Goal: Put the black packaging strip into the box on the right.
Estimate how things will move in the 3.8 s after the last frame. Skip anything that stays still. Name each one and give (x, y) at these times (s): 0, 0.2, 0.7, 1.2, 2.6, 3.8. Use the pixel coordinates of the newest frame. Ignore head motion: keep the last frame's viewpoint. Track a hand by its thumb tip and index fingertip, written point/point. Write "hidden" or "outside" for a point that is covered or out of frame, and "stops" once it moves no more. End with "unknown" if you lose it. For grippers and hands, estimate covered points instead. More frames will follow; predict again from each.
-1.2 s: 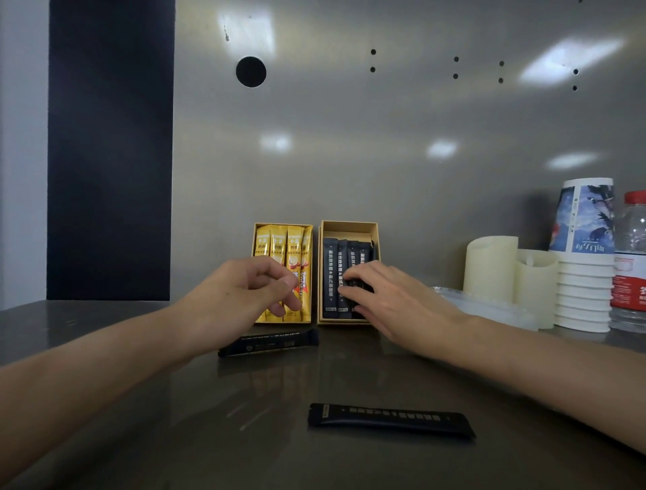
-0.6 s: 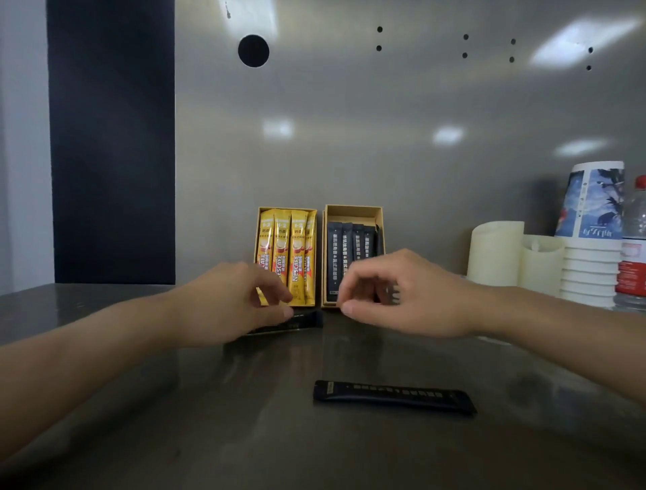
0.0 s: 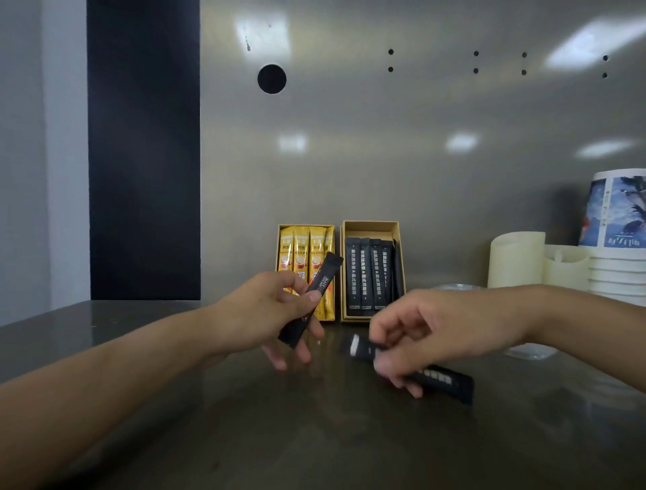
black stick packet: (311, 300) (317, 290) (349, 310) (334, 351) (342, 293) (383, 277)
black stick packet: (412, 369) (410, 309) (416, 267) (397, 282) hidden hidden
left hand: (320, 292)/(316, 304) (316, 308)/(319, 297) (319, 308)/(328, 303) (316, 310)/(330, 298) (302, 285)/(310, 272) (326, 325)/(333, 329)
right hand: (381, 367)/(385, 371) (384, 295)/(395, 315) (408, 272)/(407, 277) (393, 283)/(383, 270) (365, 308)/(358, 299) (382, 273)/(383, 247)

